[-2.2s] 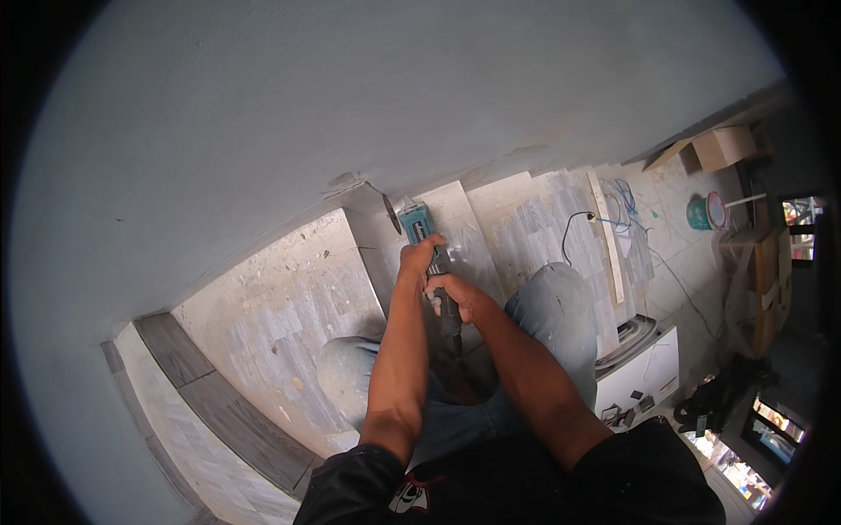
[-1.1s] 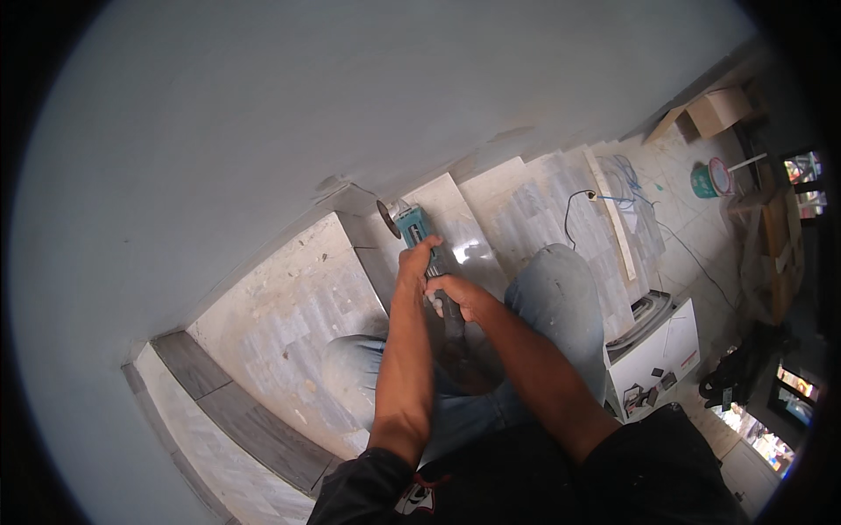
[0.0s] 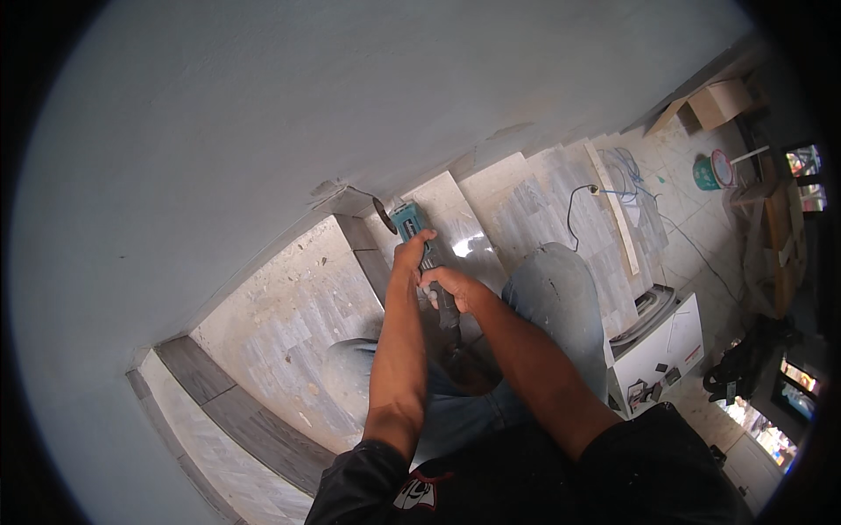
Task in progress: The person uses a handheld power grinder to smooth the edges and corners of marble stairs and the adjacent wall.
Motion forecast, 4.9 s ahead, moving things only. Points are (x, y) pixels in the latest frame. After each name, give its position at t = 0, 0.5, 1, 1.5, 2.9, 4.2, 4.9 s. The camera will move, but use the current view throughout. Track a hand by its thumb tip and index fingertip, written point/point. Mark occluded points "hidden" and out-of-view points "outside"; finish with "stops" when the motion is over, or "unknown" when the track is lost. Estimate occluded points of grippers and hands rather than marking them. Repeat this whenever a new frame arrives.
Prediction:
teal angle grinder: (415, 232) (415, 231) (413, 232) (414, 231) (429, 243) (427, 225) (428, 225)
right hand: (420, 282)/(422, 283) (420, 281)/(421, 281) (419, 281)/(421, 281) (420, 280)/(421, 280) (438, 288)/(439, 290) (450, 269)/(448, 272) (450, 269)/(449, 272)

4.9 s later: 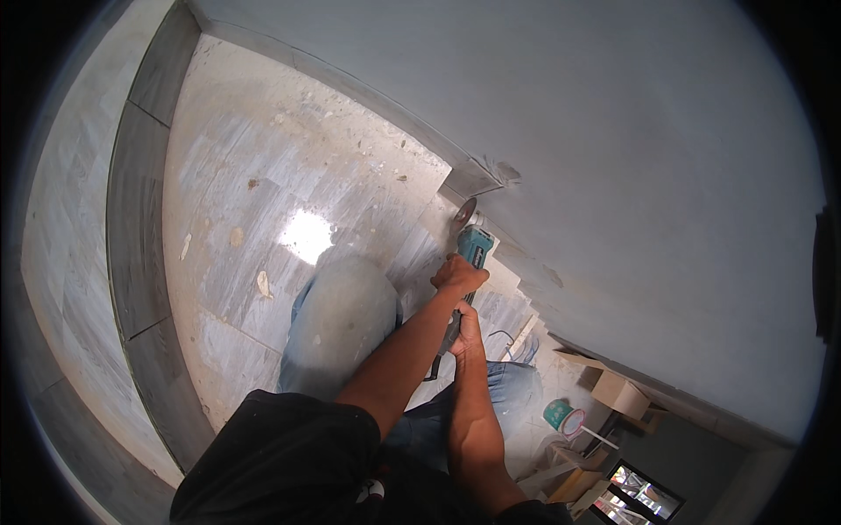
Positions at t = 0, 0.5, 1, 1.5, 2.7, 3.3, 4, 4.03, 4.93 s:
teal angle grinder: (470, 259) (470, 258) (469, 256) (470, 255) (470, 253) (469, 253) (468, 253) (469, 254) (487, 285)
right hand: (449, 300)/(444, 300) (449, 299)/(443, 300) (452, 296)/(443, 297) (455, 297)/(447, 295) (457, 295)/(446, 291) (457, 295)/(448, 291) (453, 295)/(446, 293) (453, 296)/(446, 295) (455, 342)/(453, 334)

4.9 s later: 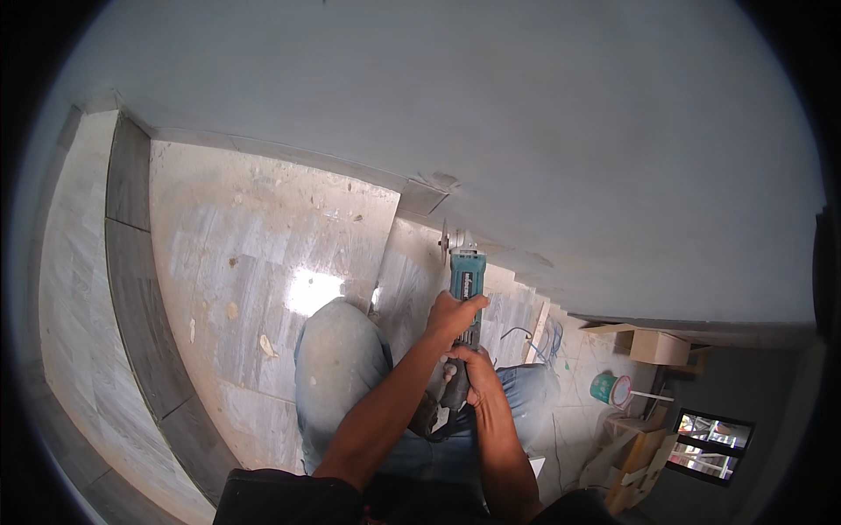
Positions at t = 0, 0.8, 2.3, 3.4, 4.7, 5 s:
teal angle grinder: (467, 289) (483, 273) (503, 272) (539, 239) (531, 229) (530, 229)
left hand: (481, 301)/(469, 306) (500, 284)/(498, 285) (530, 273)/(520, 270) (546, 241)/(553, 235) (536, 228)/(547, 222) (536, 228)/(547, 222)
right hand: (451, 351)/(448, 344) (472, 345)/(490, 325) (535, 328)/(551, 293) (604, 281)/(593, 240) (608, 263)/(585, 223) (607, 265)/(583, 223)

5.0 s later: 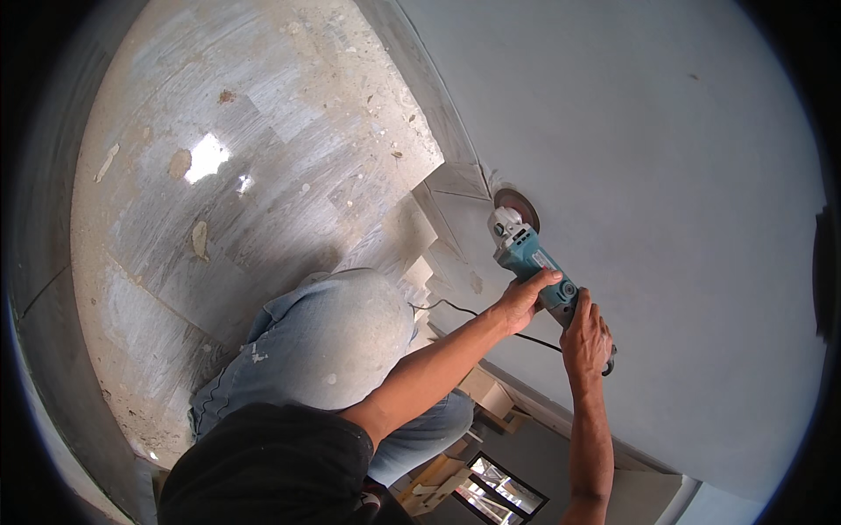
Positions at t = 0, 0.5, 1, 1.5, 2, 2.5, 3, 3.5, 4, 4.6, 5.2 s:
teal angle grinder: (539, 268) (539, 267) (539, 266) (540, 265) (541, 263) (545, 259) (550, 250) (550, 243) (550, 245) (539, 238) (536, 235)
left hand: (557, 274)/(555, 271) (557, 272)/(554, 269) (557, 271)/(555, 268) (559, 269)/(556, 267) (562, 268)/(557, 267) (563, 259)/(565, 260) (568, 244)/(569, 247) (567, 235)/(571, 240) (564, 235)/(575, 245) (551, 225)/(570, 237) (549, 221)/(564, 232)
right hand: (577, 326)/(585, 290) (578, 325)/(586, 290) (579, 322)/(586, 289) (578, 324)/(588, 286) (583, 325)/(591, 287) (597, 317)/(600, 278) (611, 298)/(609, 262) (616, 288)/(612, 252) (617, 296)/(614, 257) (615, 288)/(608, 245) (613, 283)/(605, 240)

